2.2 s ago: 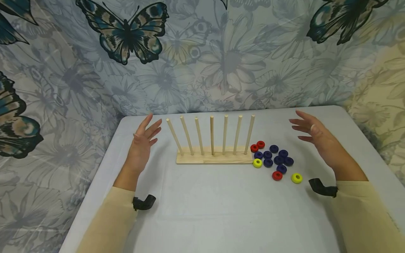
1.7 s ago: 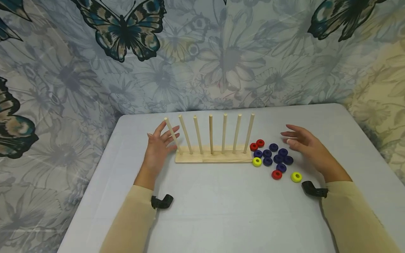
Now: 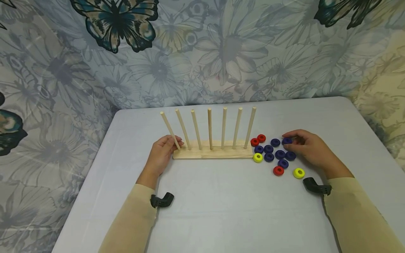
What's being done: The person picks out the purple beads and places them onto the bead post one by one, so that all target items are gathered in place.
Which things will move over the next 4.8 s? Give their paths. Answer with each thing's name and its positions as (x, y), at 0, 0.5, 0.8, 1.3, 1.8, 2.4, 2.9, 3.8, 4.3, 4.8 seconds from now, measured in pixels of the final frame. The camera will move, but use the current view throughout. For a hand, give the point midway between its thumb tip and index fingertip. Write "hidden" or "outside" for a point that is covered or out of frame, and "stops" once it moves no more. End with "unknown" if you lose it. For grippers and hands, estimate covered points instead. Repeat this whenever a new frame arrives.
purple bead: (287, 142) (287, 139) (288, 138) (288, 136) (287, 133) (285, 130) (283, 129) (276, 119) (266, 113) (260, 107)
right hand: (290, 142) (290, 139) (291, 137) (292, 136) (291, 132) (289, 128) (287, 129) (282, 121) (271, 114) (265, 109)

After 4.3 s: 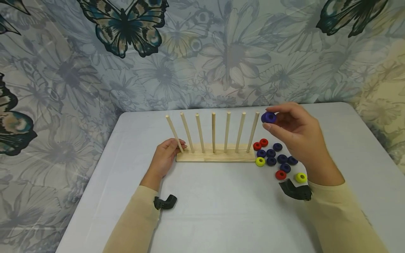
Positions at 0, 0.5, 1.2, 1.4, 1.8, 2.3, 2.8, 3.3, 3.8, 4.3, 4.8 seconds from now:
purple bead: (269, 118) (263, 113) (260, 113) (259, 112) (258, 112) (254, 120) (248, 151) stops
right hand: (274, 119) (268, 114) (265, 114) (263, 113) (261, 113) (260, 116) (262, 115) (273, 108) (280, 107) (288, 105) (296, 113)

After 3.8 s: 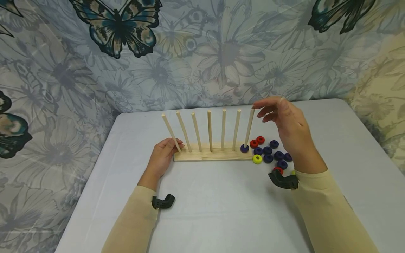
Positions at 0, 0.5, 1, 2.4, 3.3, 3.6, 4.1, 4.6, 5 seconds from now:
purple bead: (288, 157) (288, 157) (288, 157) (288, 157) (288, 155) (289, 154) (289, 152) (290, 149) (291, 146)
right hand: (274, 103) (282, 101) (290, 109) (303, 132) (290, 150) (292, 153) (292, 151) (293, 149) (295, 146)

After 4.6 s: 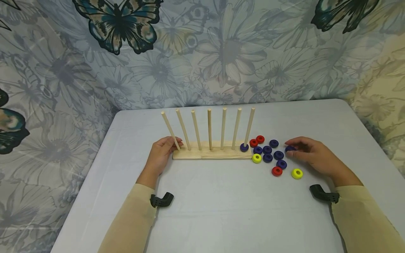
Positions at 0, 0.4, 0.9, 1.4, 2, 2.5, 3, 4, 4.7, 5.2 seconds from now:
purple bead: (290, 149) (291, 146) (291, 145) (293, 144) (291, 141) (290, 139) (288, 139) (285, 139) (272, 127) (261, 117)
right hand: (293, 149) (295, 146) (296, 145) (296, 144) (295, 142) (294, 139) (292, 139) (289, 141) (276, 130) (265, 119)

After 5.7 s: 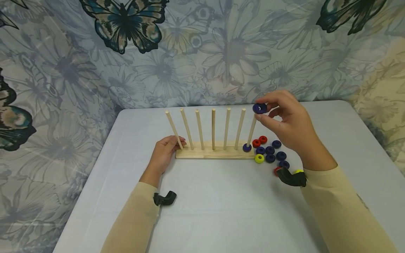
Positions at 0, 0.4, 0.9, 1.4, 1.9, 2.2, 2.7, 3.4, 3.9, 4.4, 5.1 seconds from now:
purple bead: (259, 108) (257, 110) (247, 145) stops
right hand: (263, 109) (262, 110) (265, 112) (272, 116) (282, 117) (288, 120) (295, 124) (286, 139) (284, 144) stops

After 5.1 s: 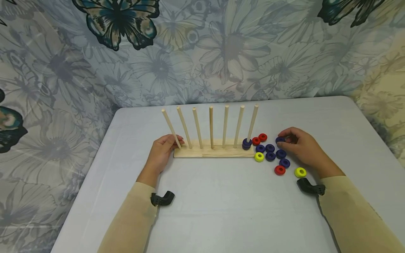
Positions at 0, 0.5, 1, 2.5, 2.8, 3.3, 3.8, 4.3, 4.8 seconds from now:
purple bead: (280, 141) (281, 137) (282, 135) (277, 130) (276, 129) (271, 126) (262, 111) (259, 106) (258, 105)
right hand: (284, 140) (285, 137) (285, 135) (281, 131) (280, 130) (275, 128) (266, 113) (264, 108) (263, 106)

